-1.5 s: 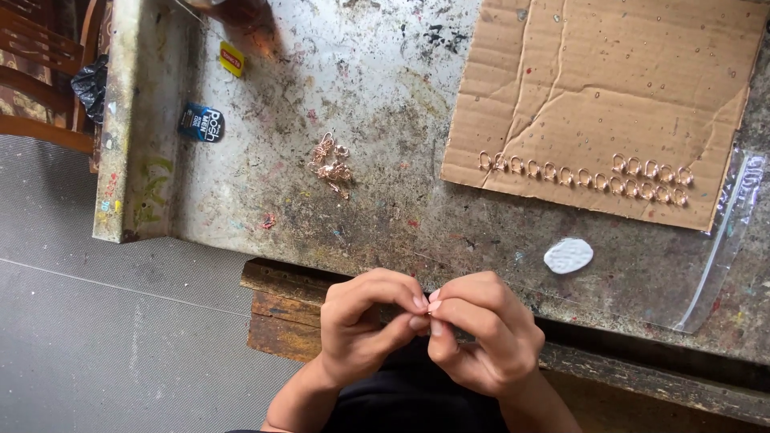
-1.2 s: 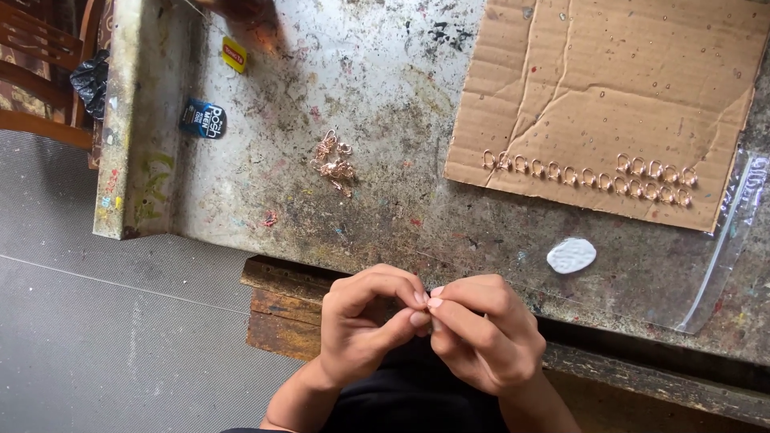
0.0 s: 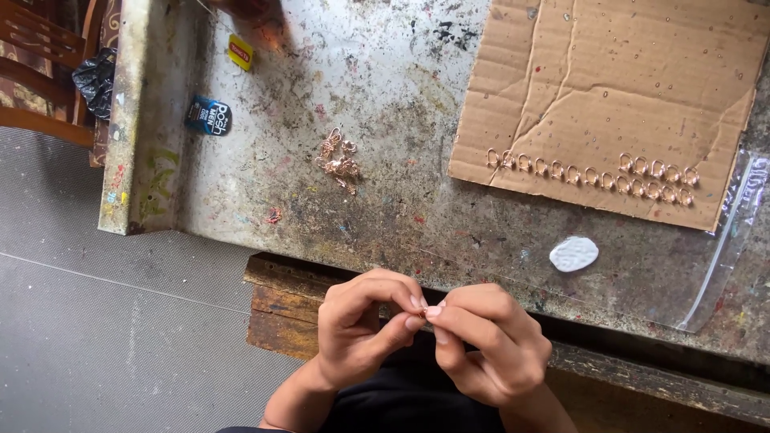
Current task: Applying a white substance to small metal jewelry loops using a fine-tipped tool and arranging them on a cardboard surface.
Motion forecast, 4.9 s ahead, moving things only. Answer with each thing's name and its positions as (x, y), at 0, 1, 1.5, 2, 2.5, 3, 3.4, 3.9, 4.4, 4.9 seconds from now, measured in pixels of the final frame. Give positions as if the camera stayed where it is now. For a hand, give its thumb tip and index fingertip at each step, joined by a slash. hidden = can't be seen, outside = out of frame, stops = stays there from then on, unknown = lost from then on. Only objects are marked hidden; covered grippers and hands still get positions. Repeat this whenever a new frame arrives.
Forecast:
rose gold jewelry loop: (425, 313) (413, 258) (397, 236) stops
rose gold jewelry loop: (346, 185) (346, 185) (346, 185) (358, 203) (424, 304) (437, 336) (437, 342) (446, 341) (449, 334) (438, 319)
left hand: (419, 315)/(414, 310) (390, 261)/(390, 259) (366, 225)/(372, 212) (354, 208)/(356, 210) (420, 309)/(415, 302) (436, 355)/(430, 337) (442, 351)/(427, 341) (448, 348)/(440, 335) (448, 338)/(441, 332) (437, 323)/(429, 323)
right hand: (440, 323)/(436, 314) (416, 271)/(421, 265) (414, 253)/(412, 247) (435, 309)/(442, 308) (435, 316)/(432, 302) (444, 346)/(440, 337) (443, 346)/(447, 336) (450, 338)/(454, 332) (453, 337)/(458, 335) (446, 324)/(453, 316)

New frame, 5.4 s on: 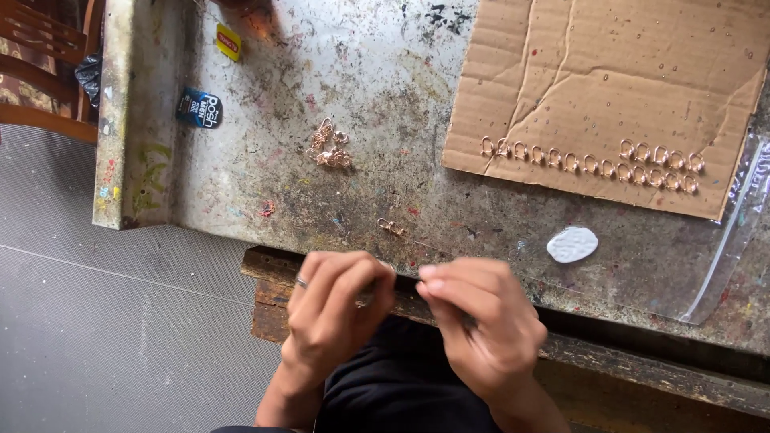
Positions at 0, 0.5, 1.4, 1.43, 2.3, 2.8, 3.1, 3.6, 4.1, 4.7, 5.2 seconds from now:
rose gold jewelry loop: (417, 277) (395, 218) (401, 218) (401, 218) (401, 218) (401, 218) (401, 218) (401, 218) (401, 218) (401, 218) hidden
rose gold jewelry loop: hidden hidden (364, 185) (367, 193) (407, 256) (435, 295) (438, 300) (437, 315) (424, 302) (410, 303) (394, 225)
left hand: (391, 269)/(384, 270) (364, 238)/(371, 222) (355, 183)/(354, 179) (358, 188)/(354, 184) (395, 254)/(385, 248) (432, 301)/(424, 292) (438, 304)/(430, 297) (436, 322)/(426, 316) (423, 308)/(416, 301) (414, 307)/(402, 300) (382, 238)/(386, 227)
right hand: (424, 290)/(433, 285) (400, 237)/(392, 228) (443, 292)/(446, 288) (442, 291)/(446, 287) (422, 290)/(436, 260) (441, 297)/(446, 295) (444, 302)/(448, 301) (457, 301)/(461, 297) (430, 308)/(436, 304) (421, 308)/(421, 300) (403, 232)/(403, 227)

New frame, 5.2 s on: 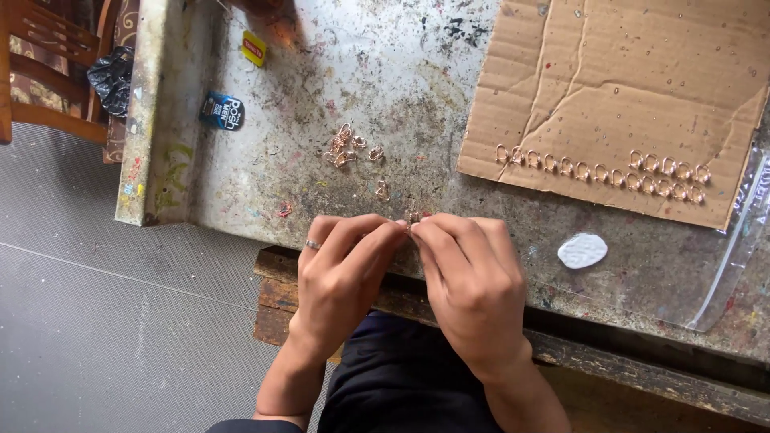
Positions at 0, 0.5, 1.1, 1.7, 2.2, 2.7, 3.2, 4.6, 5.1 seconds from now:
rose gold jewelry loop: (381, 189) (386, 190) (451, 304) (465, 289) (467, 291) (459, 307) (464, 298) (422, 228) hidden
rose gold jewelry loop: (375, 154) (375, 154) (375, 154) (375, 154) (375, 154) (375, 154) (375, 154) (380, 158) (460, 264)
left hand: (397, 236)/(401, 226) (372, 188)/(378, 195) (443, 316)/(445, 303) (462, 290)/(460, 279) (459, 292)/(461, 288) (458, 313)/(452, 302) (462, 304)/(456, 296) (377, 162)/(374, 149) (433, 269)/(451, 261)
right hand: (417, 231)/(417, 227) (450, 267)/(449, 263) (456, 311)/(459, 304) (474, 301)/(492, 297) (470, 297)/(486, 297) (463, 303)/(472, 302) (472, 301)/(473, 297) (441, 269)/(440, 260) (466, 290)/(478, 268)

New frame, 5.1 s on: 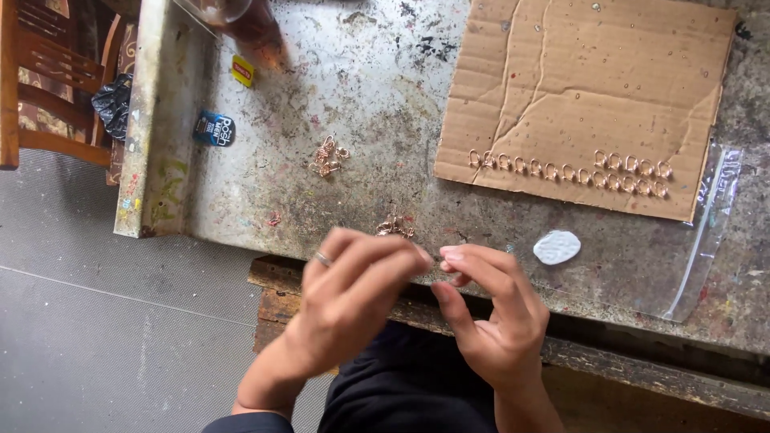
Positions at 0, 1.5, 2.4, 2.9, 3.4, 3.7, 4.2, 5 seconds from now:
rose gold jewelry loop: (433, 260) (450, 312) (457, 315) (458, 318) (458, 319) (459, 320) (452, 314) (443, 283)
left hand: (406, 264)/(423, 257) (447, 318)/(441, 306) (454, 314)/(452, 312) (456, 316)/(451, 313) (457, 318)/(452, 316) (455, 316)/(453, 315) (441, 312)/(441, 308) (433, 289)/(431, 286)
right hand: (442, 285)/(452, 264) (459, 314)/(460, 307) (464, 314)/(466, 315) (462, 318)/(464, 319) (463, 320)/(464, 324) (464, 321)/(467, 321) (453, 323)/(464, 310) (468, 315)/(470, 316)

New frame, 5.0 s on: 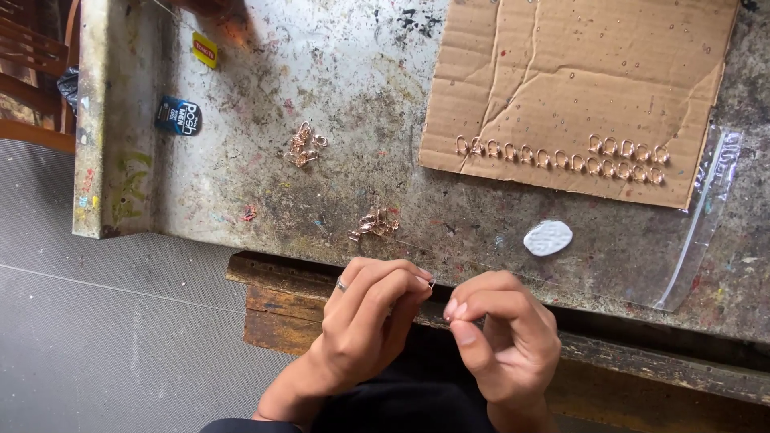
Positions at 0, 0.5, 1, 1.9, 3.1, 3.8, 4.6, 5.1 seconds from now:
rose gold jewelry loop: (431, 284) (438, 307) (431, 302) (378, 222) hidden hidden hidden hidden
rose gold jewelry loop: (319, 141) (319, 141) (319, 141) (315, 145) (424, 330) (418, 315) (421, 321) (416, 323)
left hand: (420, 290)/(418, 286) (423, 303)/(428, 303) (417, 299)/(417, 297) (324, 165)/(313, 142) (416, 325)/(407, 318) (415, 320)/(415, 301) (406, 319)/(418, 318) (409, 331)/(413, 323)
right hand: (458, 316)/(460, 316) (442, 306)/(446, 306) (435, 298)/(444, 296) (395, 272)/(394, 262) (421, 326)/(429, 320) (426, 318)/(427, 309) (418, 321)/(430, 311) (419, 325)/(423, 312)

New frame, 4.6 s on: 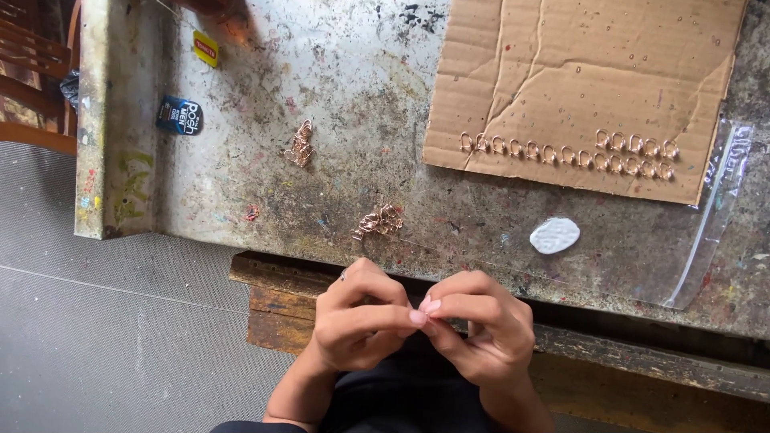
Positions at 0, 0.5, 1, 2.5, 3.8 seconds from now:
rose gold jewelry loop: (423, 320) (419, 322) (403, 320) (417, 291) (363, 221)
left hand: (409, 318)/(421, 318) (412, 330)/(416, 322) (401, 334)/(398, 320) (406, 302)/(407, 295) (341, 202)/(342, 196)
right hand: (421, 321)/(433, 311) (422, 324)/(426, 311) (411, 323)/(416, 315) (426, 306)/(436, 303) (377, 211)/(372, 211)

